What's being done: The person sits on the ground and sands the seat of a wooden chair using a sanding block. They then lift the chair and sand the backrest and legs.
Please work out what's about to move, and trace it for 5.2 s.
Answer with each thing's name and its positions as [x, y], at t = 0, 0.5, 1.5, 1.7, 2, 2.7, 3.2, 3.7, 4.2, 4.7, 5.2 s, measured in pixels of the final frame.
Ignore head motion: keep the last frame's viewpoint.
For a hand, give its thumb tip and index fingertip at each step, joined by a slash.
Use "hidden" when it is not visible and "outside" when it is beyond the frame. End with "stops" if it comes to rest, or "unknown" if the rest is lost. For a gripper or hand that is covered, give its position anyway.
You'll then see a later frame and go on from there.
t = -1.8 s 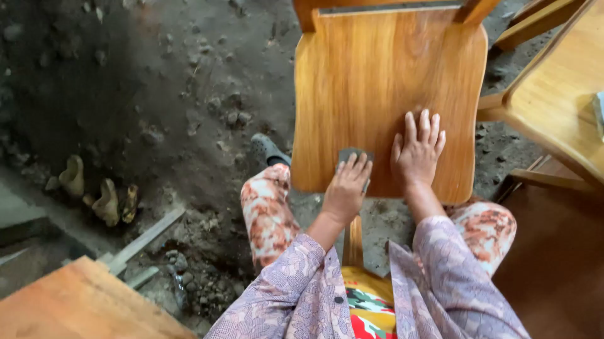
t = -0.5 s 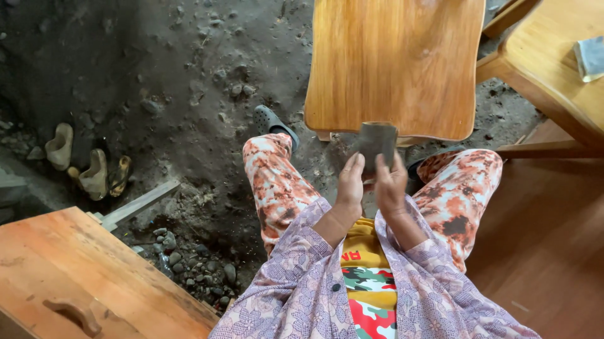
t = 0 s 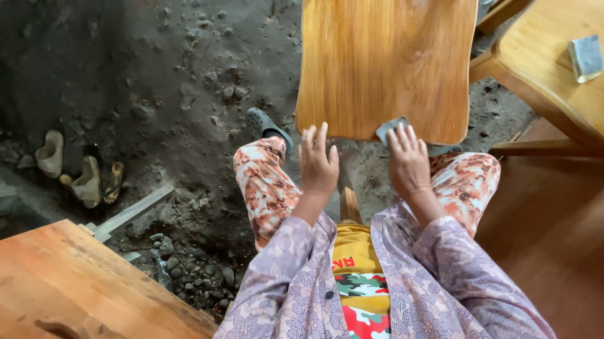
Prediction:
grey sanding pad: [393, 132] [387, 131] [391, 94] [393, 56] outside [382, 95] [395, 10] [398, 6] [411, 43] outside [394, 111]
left hand: [334, 148]/[324, 124] [331, 107]/[316, 88] [331, 96]/[316, 75] [331, 95]/[316, 74] [332, 96]/[317, 75] [331, 89]/[315, 71] [332, 99]/[318, 77] [331, 97]/[316, 75] [330, 98]/[317, 76] [330, 94]/[314, 75] [331, 88]/[314, 72]
right hand: [393, 156]/[388, 131] [381, 143]/[380, 126] [385, 105]/[383, 89] [391, 66]/[388, 51] outside [377, 103]/[376, 91] [396, 23]/[388, 4] [395, 17]/[389, 0] [401, 56]/[404, 36] outside [386, 121]/[386, 106]

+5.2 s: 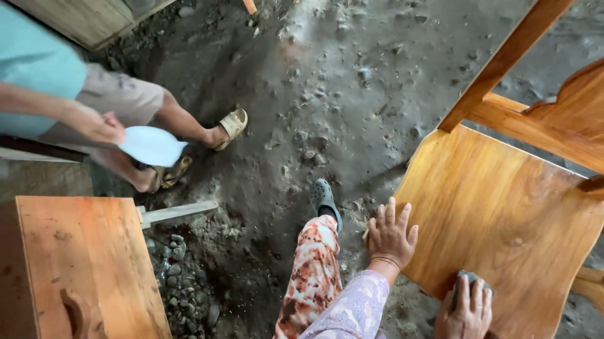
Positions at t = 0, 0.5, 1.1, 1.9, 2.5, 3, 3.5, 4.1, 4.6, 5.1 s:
grey sanding pad: [470, 285] [494, 223] [495, 277] [484, 289] [520, 255] [559, 188] [542, 284] [580, 211] [542, 291] [579, 214]
right hand: [456, 288]/[465, 276] [480, 229]/[487, 212] [479, 286]/[488, 267] [469, 301]/[476, 277] [506, 264]/[517, 244] [547, 191]/[560, 175] [517, 285]/[531, 271] [567, 213]/[583, 202] [531, 299]/[552, 284] [574, 222]/[591, 204]

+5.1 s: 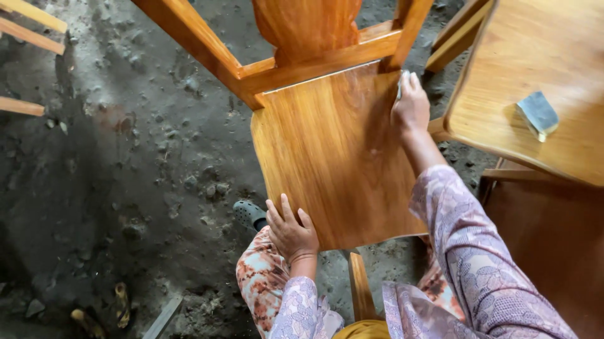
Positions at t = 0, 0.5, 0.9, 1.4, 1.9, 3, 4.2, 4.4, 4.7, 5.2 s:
grey sanding pad: [403, 85] [418, 140] [435, 210] [378, 248] [399, 211] [387, 238] [401, 185] [401, 174] [401, 160] [401, 136]
left hand: [300, 212]/[283, 196] [301, 211]/[283, 195] [301, 209]/[283, 197] [328, 283]/[316, 266] outside [333, 298]/[339, 285] [323, 291]/[329, 279] [322, 287]/[325, 275] [294, 240]/[290, 228] [287, 210]/[269, 198]
right hand: [405, 92]/[403, 70] [417, 147]/[416, 128] [430, 216]/[431, 201] [377, 269]/[365, 251] [392, 227]/[385, 208] [377, 256]/[374, 238] [389, 196]/[388, 180] [387, 185]/[386, 171] [386, 173]/[385, 154] [385, 147]/[385, 127]

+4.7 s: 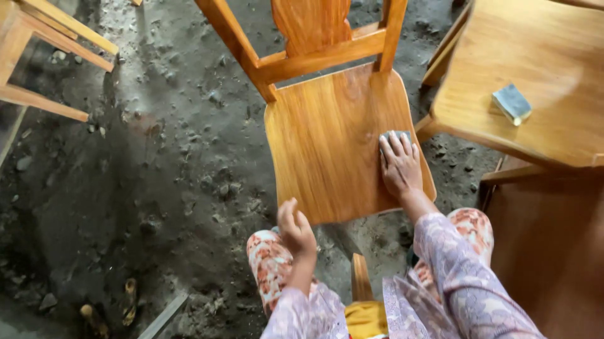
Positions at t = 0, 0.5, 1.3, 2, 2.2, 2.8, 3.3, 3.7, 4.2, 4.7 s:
grey sanding pad: [394, 143] [394, 124] [390, 184] [381, 201] [374, 167] [370, 205] [349, 137] [371, 199] [373, 144] [401, 176]
left hand: [297, 212]/[294, 200] [292, 188]/[277, 176] stops
right hand: [381, 155]/[380, 139] [380, 134]/[381, 117] [376, 199]/[376, 179] [368, 217]/[368, 196] [360, 180]/[359, 161] [359, 222]/[357, 200] [337, 149]/[337, 133] [360, 216]/[356, 195] [363, 151]/[362, 139] [394, 187]/[393, 170]

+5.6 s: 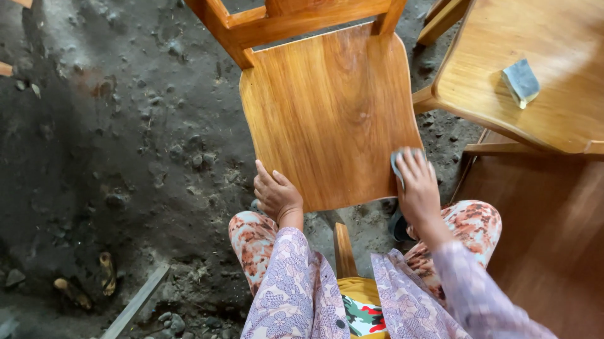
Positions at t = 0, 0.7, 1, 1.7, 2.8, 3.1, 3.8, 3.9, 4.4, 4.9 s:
grey sanding pad: [406, 163] [392, 169] [386, 139] [363, 176] [365, 169] [347, 91] [354, 181] [350, 158] [328, 70] [333, 162]
right hand: [396, 176]/[396, 158] [379, 186]/[379, 165] [372, 154]/[374, 133] [353, 195]/[350, 172] [356, 188]/[354, 164] [337, 110]/[336, 84] [349, 203]/[342, 175] [342, 180]/[338, 154] [318, 91]/[316, 63] [324, 180]/[321, 157]

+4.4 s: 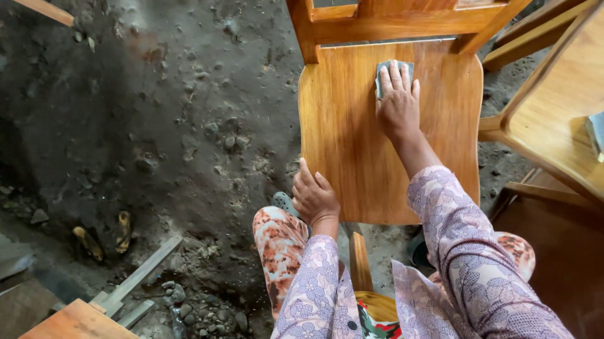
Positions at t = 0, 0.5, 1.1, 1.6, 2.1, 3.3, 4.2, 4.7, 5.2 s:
grey sanding pad: [394, 77] [379, 173] [386, 144] [385, 207] [382, 221] [345, 188] [345, 173] [340, 213] [345, 148]
left hand: [316, 174]/[300, 161] [318, 176]/[301, 160] [317, 175]/[301, 160] [356, 204]/[345, 184] [372, 232]/[385, 222] [355, 205]/[360, 181] [361, 183]/[362, 164] [356, 224]/[357, 207] [364, 157]/[361, 142]
right hand: [377, 97]/[383, 68] [364, 190]/[367, 166] [375, 164]/[373, 141] [382, 228]/[378, 205] [381, 246]/[376, 240] [452, 182]/[481, 166] [455, 183]/[486, 169] stops

